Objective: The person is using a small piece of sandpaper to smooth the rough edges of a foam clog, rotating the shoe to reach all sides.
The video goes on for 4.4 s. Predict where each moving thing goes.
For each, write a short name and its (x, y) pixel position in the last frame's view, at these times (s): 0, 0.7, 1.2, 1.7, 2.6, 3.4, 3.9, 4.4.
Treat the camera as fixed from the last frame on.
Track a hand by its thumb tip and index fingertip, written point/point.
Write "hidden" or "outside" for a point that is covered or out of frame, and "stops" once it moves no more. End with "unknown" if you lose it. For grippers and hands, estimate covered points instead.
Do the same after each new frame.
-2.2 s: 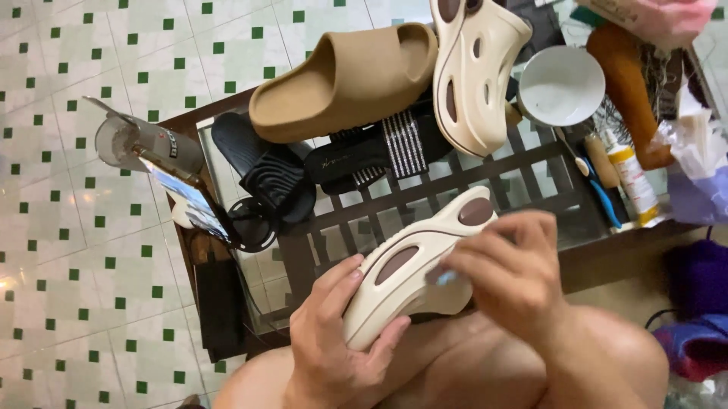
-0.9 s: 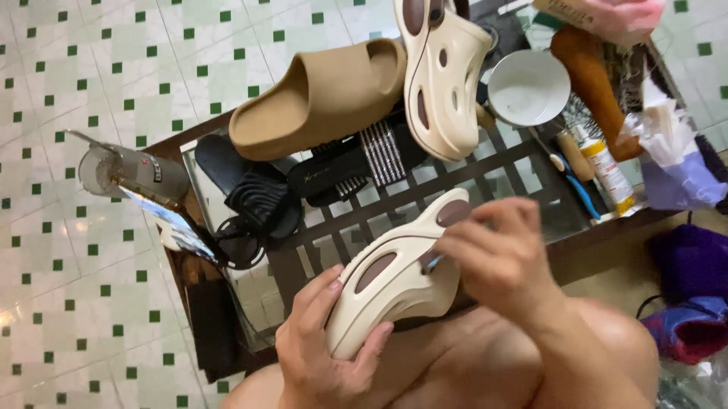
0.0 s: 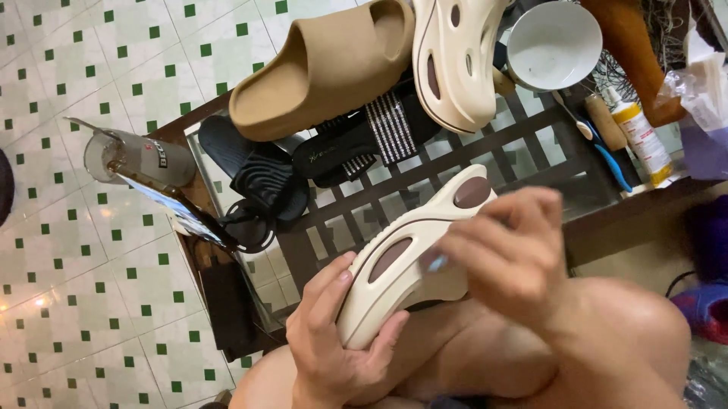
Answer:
cream foam clog with brown accents: (409, 257) (421, 259) (427, 259) (424, 259) (425, 257) (421, 257) (422, 257) (412, 261)
small piece of sandpaper: (436, 261) (440, 259) (459, 240) (439, 297) (434, 274) (451, 260) (494, 230) (469, 226)
left hand: (403, 314)/(345, 276) (416, 321)/(358, 285) (422, 322)/(365, 290) (422, 332)/(369, 300) (434, 327)/(367, 298) (415, 320)/(341, 277) (403, 317)/(352, 255) (388, 321)/(347, 268)
right hand: (443, 250)/(439, 244) (430, 246)/(446, 241) (481, 206)/(475, 227) (439, 316)/(439, 283) (430, 269)/(440, 250) (473, 236)/(460, 246) (520, 203)/(502, 215) (483, 213)/(478, 221)

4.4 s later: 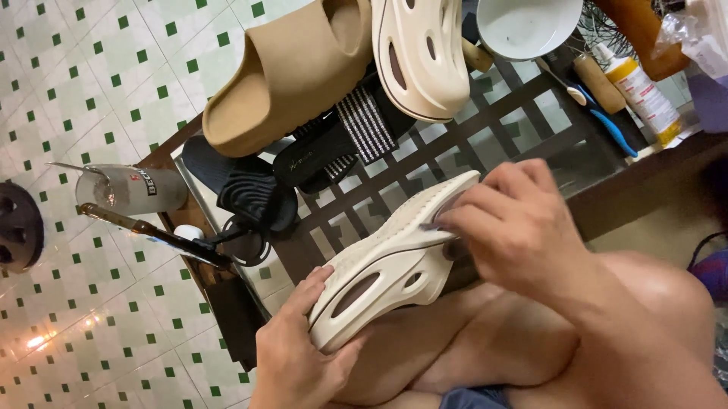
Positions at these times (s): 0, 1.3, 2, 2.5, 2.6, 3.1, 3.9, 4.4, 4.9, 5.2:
cream foam clog with brown accents: (387, 264) (394, 251) (387, 267) (393, 271) (389, 268) (374, 279) (376, 274) (375, 275) (370, 276) (353, 278)
small piece of sandpaper: (435, 224) (439, 320) (471, 259) (432, 230) (419, 266) (424, 280) (427, 276) (415, 276) (406, 303) (392, 281)
left hand: (369, 328)/(319, 280) (375, 320)/(382, 316) (364, 345)/(337, 300) (371, 336)/(334, 297) (372, 349)/(342, 301) (345, 349)/(333, 309) (348, 355)/(337, 310) (352, 351)/(340, 313) (353, 337)/(335, 315) (330, 347)/(327, 312)
right hand: (447, 209)/(444, 217) (462, 311)/(448, 292) (470, 239)/(473, 245) (464, 197)/(446, 217) (417, 262)/(427, 249) (406, 285)/(432, 264) (410, 280)/(428, 268) (394, 283)/(419, 261) (410, 306)/(414, 287) (390, 268)/(396, 263)

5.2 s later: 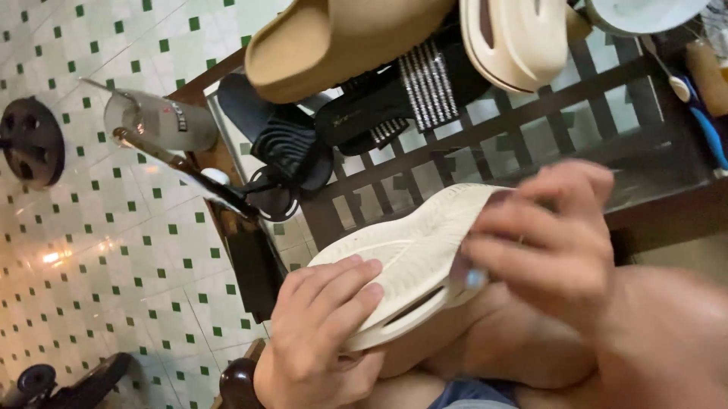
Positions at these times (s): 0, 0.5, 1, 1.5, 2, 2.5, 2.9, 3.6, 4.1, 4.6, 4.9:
cream foam clog with brown accents: (409, 257) (409, 259) (417, 263) (418, 260) (415, 258) (423, 254) (423, 251) (426, 247) stops
small piece of sandpaper: (466, 270) (438, 313) (468, 295) (452, 319) (482, 251) (490, 269) (497, 245) (522, 216) (498, 236) (520, 219) (512, 226)
left hand: (373, 327)/(377, 290) (373, 333)/(376, 295) (373, 331)/(386, 301) (377, 330)/(379, 294) (374, 323)/(369, 283) (376, 319)/(373, 283) (375, 311)/(371, 278) (379, 304)/(369, 276) (393, 323)/(382, 281) (387, 324)/(391, 287) (395, 331)/(384, 285)
right hand: (473, 256)/(469, 250) (434, 323)/(444, 302) (460, 279)/(477, 277) (465, 338)/(461, 302) (466, 239)/(497, 235) (471, 270)/(495, 250) (484, 218)/(510, 229) (530, 186)/(531, 196) (515, 208)/(512, 220) (549, 181)/(533, 199) (555, 194)/(522, 212)

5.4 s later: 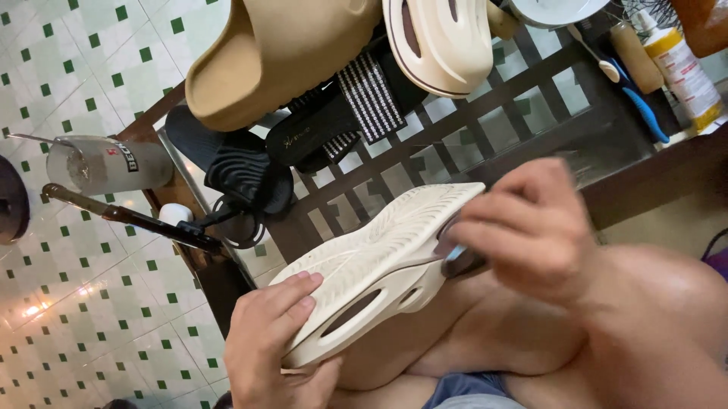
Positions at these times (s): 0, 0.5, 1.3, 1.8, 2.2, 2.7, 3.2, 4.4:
cream foam clog with brown accents: (373, 268) (369, 274) (370, 280) (372, 283) (369, 321) (358, 292) (358, 331) (383, 331)
small piece of sandpaper: (449, 248) (402, 296) (406, 278) (410, 268) (421, 287) (430, 241) (390, 372) (429, 353)
left hand: (331, 336)/(310, 305) (344, 353)/(317, 309) (346, 349)/(319, 311) (347, 357)/(325, 316) (342, 381)/(314, 318) (365, 334)/(247, 293) (343, 399)/(272, 326) outside/(313, 345)
right hand: (448, 232)/(454, 229) (412, 292)/(410, 272) (381, 284)/(411, 257) (378, 265)/(416, 253) (439, 249)/(415, 261) (451, 212)/(426, 235) (372, 379)/(400, 320) (417, 341)/(436, 327)

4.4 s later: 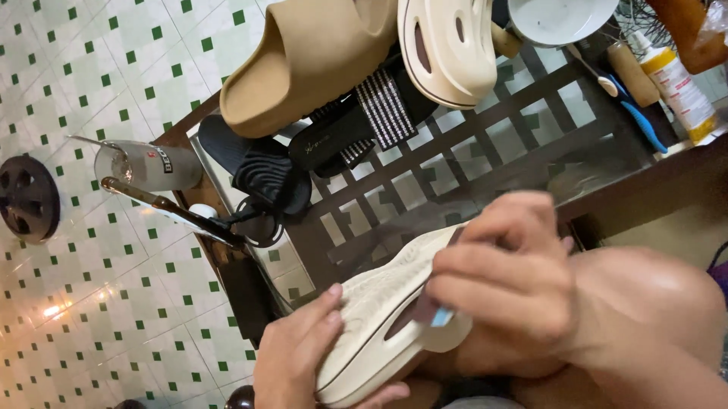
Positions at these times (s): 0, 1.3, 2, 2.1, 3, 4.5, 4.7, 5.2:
cream foam clog with brown accents: (392, 309) (412, 272) (406, 269) (405, 267) (413, 265) (406, 260) (404, 258) (398, 260)
small piece of sandpaper: (431, 311) (430, 276) (421, 286) (419, 273) (444, 224) (436, 230) (452, 210) (417, 263)
left hand: (408, 392)/(332, 314) (422, 333)/(356, 302) (428, 323)/(360, 298) (429, 321)/(354, 299) (417, 324)/(351, 294) (405, 317)/(337, 288) stops
right hand: (420, 298)/(438, 294) (428, 268)/(435, 252) (438, 292)/(429, 268) (430, 265)/(424, 246) (422, 222)/(448, 208) (426, 216)/(443, 214) (466, 170)/(461, 194) (416, 251)/(425, 245)

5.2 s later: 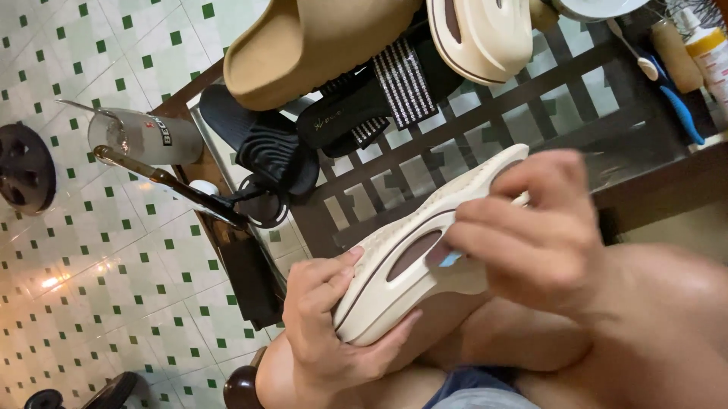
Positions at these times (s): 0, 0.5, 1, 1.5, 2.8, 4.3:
cream foam clog with brown accents: (419, 250) (417, 251) (420, 251) (417, 249) (371, 272) (382, 279)
small piece of sandpaper: (445, 254) (450, 247) (469, 218) (479, 200) (446, 245) (377, 358)
left hand: (418, 311)/(349, 276) (419, 309)/(350, 276) (417, 309)/(348, 275) (415, 309)/(344, 274) (389, 326)/(326, 286) (378, 360)/(369, 312)
right hand: (445, 242)/(452, 235) (441, 226)/(449, 226) (454, 202)/(473, 197) (518, 152)/(491, 180) (446, 223)/(445, 233) (398, 380)/(390, 329)

